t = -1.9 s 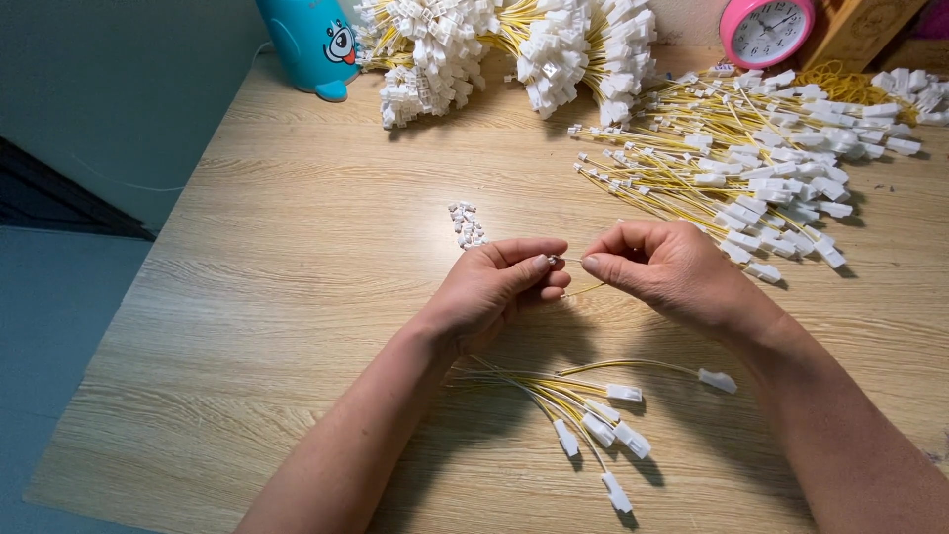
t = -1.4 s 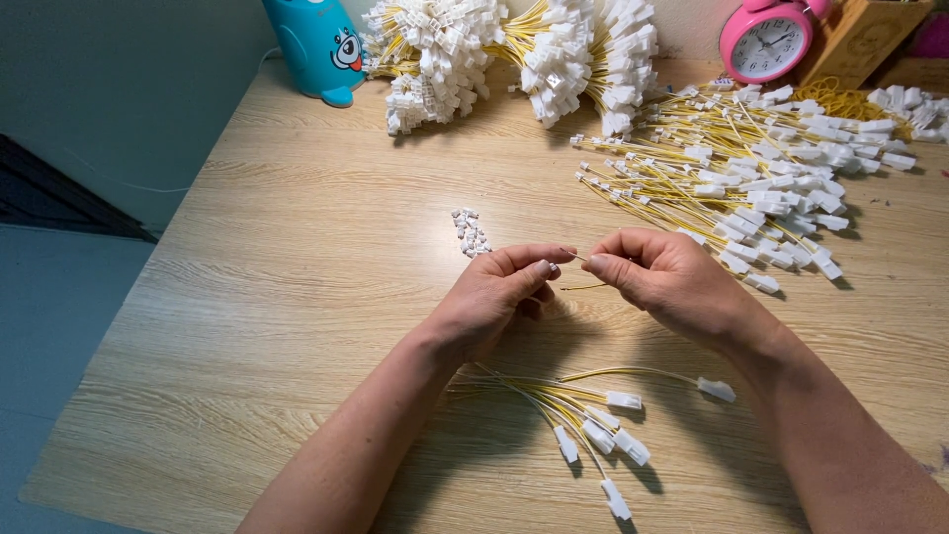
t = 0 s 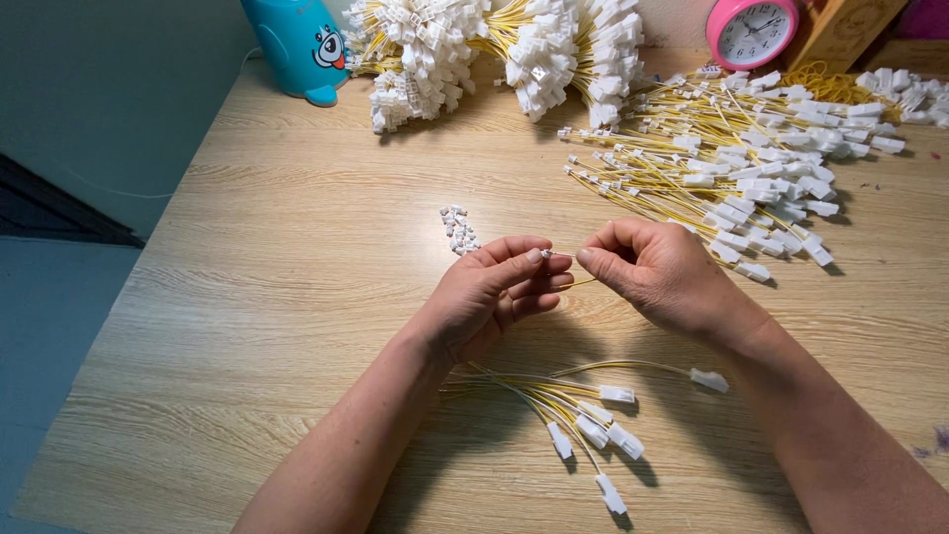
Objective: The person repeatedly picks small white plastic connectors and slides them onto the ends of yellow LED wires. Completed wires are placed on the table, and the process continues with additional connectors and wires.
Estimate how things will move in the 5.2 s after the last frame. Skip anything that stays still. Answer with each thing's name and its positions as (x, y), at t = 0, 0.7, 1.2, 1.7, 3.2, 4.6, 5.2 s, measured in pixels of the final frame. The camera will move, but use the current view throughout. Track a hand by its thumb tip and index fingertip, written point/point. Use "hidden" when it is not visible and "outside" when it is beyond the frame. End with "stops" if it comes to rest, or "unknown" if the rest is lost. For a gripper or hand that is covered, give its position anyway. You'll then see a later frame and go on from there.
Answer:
yellow wire pair with white plug: (578, 270) (586, 277) (589, 278) (552, 261) (570, 254) (577, 254) (589, 261)
small white plastic connector: (546, 254) (553, 261) (559, 262) (541, 252) (548, 255) (552, 254) (570, 227)
left hand: (539, 253)/(547, 247) (549, 261)/(554, 252) (554, 263)/(558, 254) (534, 250)/(533, 237) (539, 258)/(533, 226) (539, 250)/(531, 220) (564, 279)/(567, 252)
right hand: (585, 258)/(583, 263) (582, 261)/(581, 264) (577, 262)/(577, 267) (570, 253)/(568, 255) (576, 255)/(583, 258) (578, 250)/(584, 249) (677, 377)/(678, 360)

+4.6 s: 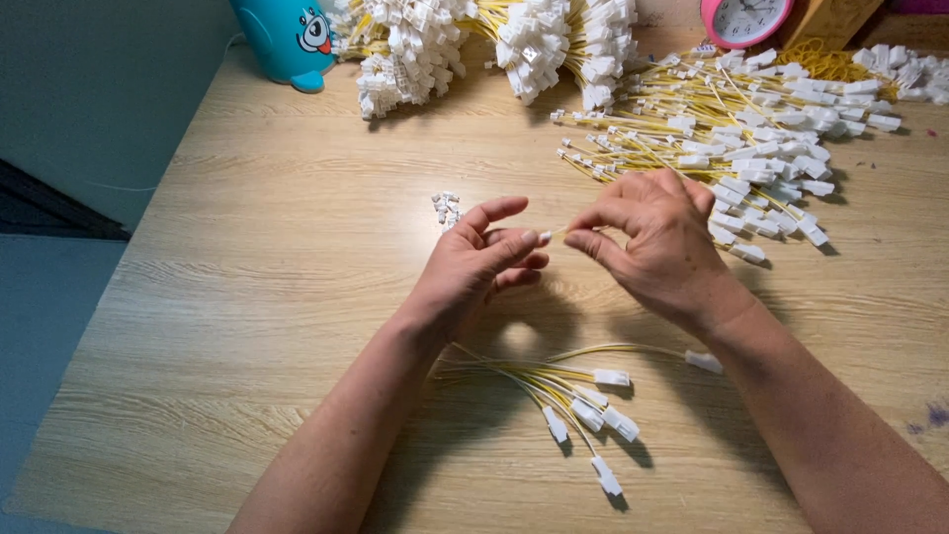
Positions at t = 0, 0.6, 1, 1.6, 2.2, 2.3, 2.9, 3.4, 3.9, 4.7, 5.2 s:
yellow wire pair with white plug: (566, 231) (671, 227) stops
yellow wire pair with white plug: (618, 347) (608, 336) (603, 185) (521, 214) (550, 207) (537, 205) (539, 218) (560, 237) (551, 223) (543, 240) (546, 243)
small white plastic connector: (544, 236) (560, 204) stops
left hand: (531, 232)/(522, 202) (556, 261)/(559, 234) (531, 195)/(540, 202) (570, 212)/(567, 230) (559, 203)/(563, 215) (568, 209)/(575, 225) (512, 190)/(519, 200) (538, 202)/(539, 208) (545, 214)/(541, 208) (474, 222)/(475, 208) (464, 219)/(474, 218)
right hand: (569, 231)/(576, 230) (671, 357)/(671, 340) (652, 227)/(669, 210) (567, 239)/(572, 206) (594, 230)/(611, 189) (582, 236)/(594, 196) (591, 251)/(584, 219) (578, 261)/(575, 233) (554, 218)/(550, 229) (544, 243)/(540, 254) (548, 244)/(544, 255)

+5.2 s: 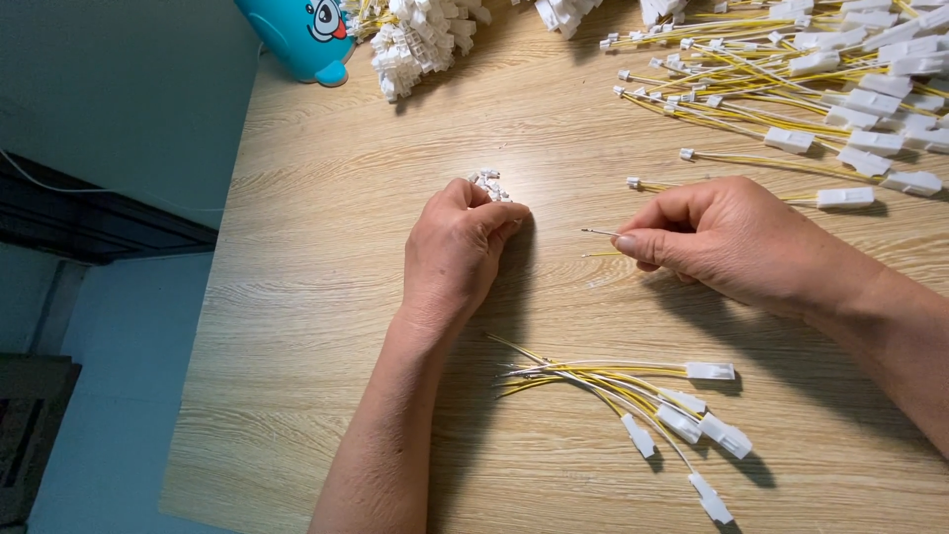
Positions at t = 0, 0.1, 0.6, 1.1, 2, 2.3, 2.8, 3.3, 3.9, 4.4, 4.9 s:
yellow wire pair with white plug: (617, 243) (619, 245) (625, 234) (620, 236) (624, 236) stops
small white plastic connector: hidden hidden (562, 205) (574, 212) (583, 221) (586, 224) (594, 228) stops
left hand: (514, 223)/(525, 219) (517, 224)/(525, 219) (553, 204)/(562, 197) (569, 215)/(575, 207) (576, 224)/(589, 219) (579, 226)/(592, 220) (587, 225)/(597, 226) (585, 224)/(598, 221) (581, 224)/(594, 222) (583, 226)/(599, 226) (583, 228)/(600, 227)
right hand: (620, 244)/(617, 256) (623, 244)/(618, 253) (629, 228)/(626, 239) (624, 227)/(615, 229) (624, 229)/(623, 234) (628, 228)/(627, 231) (640, 228)/(635, 233) (632, 232)/(635, 233) (637, 230)/(637, 232) stops

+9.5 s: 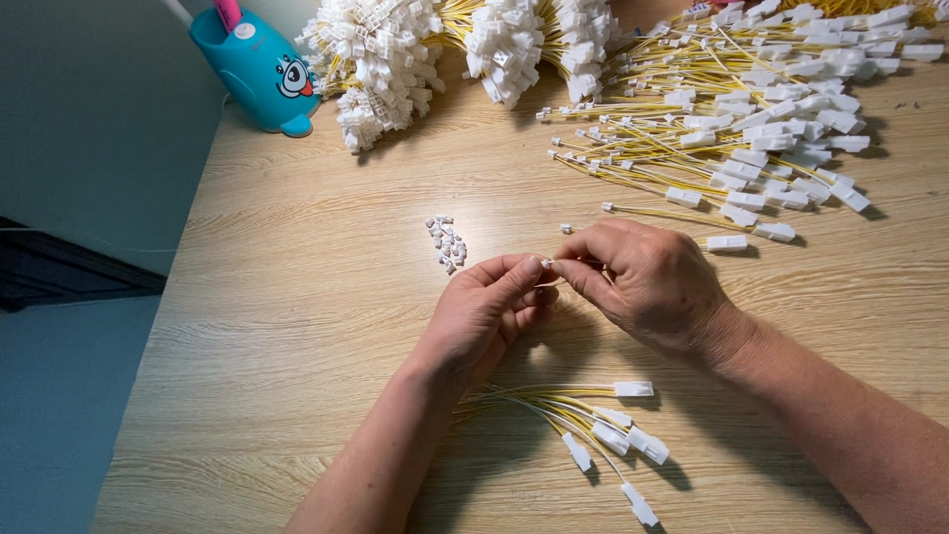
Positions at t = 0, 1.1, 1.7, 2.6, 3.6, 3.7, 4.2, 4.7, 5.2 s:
yellow wire pair with white plug: (562, 268) (556, 262) (560, 267) (562, 269) (570, 275) (571, 275) (566, 272) (565, 269) (627, 241)
small white plastic connector: (546, 263) (534, 258) (542, 262) (543, 264) (552, 269) (552, 269) (552, 264) (550, 263) (590, 205)
left hand: (534, 261)/(545, 268) (523, 257)/(537, 268) (529, 265)/(543, 272) (531, 265)/(546, 276) (540, 270)/(553, 281) (540, 270)/(551, 281) (539, 264)/(550, 276) (538, 264)/(549, 275) (524, 244)/(528, 234)
right hand: (561, 260)/(559, 258) (568, 262)/(569, 266) (563, 256)/(572, 263) (556, 264)/(569, 263) (560, 265)/(576, 272) (561, 266)/(574, 273) (561, 266)/(574, 270) (552, 262)/(567, 265) (608, 332)/(606, 296)

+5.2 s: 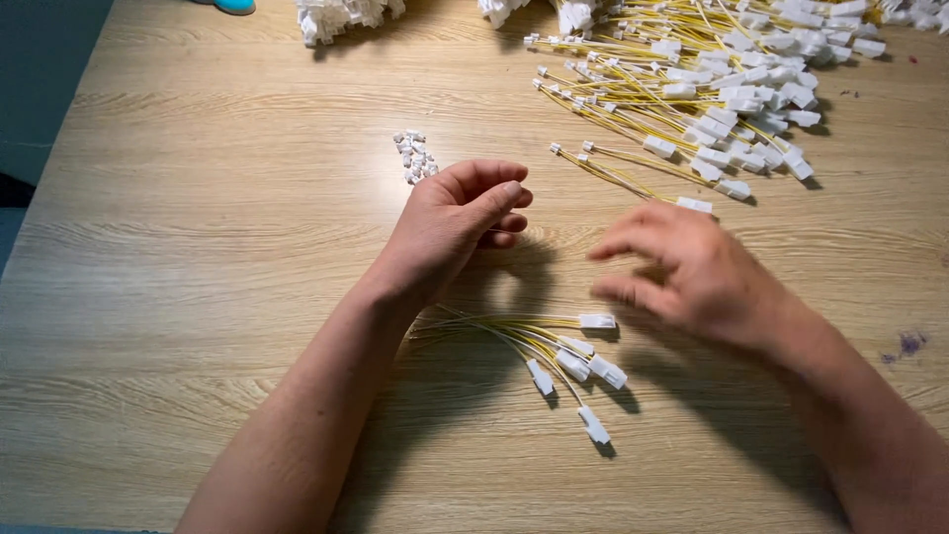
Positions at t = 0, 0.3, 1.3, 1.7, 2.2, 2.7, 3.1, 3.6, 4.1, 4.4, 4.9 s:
yellow wire pair with white plug: (519, 319) (523, 307) (575, 184) (580, 195) (579, 199) (568, 210) (535, 202) (545, 197) (539, 229) (540, 229) (548, 218)
left hand: (520, 189)/(523, 179) (527, 193)/(534, 187) (506, 175)/(510, 156) (500, 167)/(505, 166) (499, 170)/(497, 194) (512, 177)/(511, 198) (527, 187)/(526, 200) (528, 213)/(525, 220) (428, 204)/(429, 185) (434, 202)/(432, 195) (459, 182)/(459, 177)
right hand: (594, 286)/(594, 251) (592, 312)/(596, 300) (656, 231)/(652, 221) (657, 236)/(656, 223) (659, 238)/(662, 221) (618, 250)/(620, 222) (537, 197)/(530, 203) (550, 189)/(549, 197) (540, 227)/(541, 225) (544, 224)/(547, 227) (552, 214)/(551, 216)

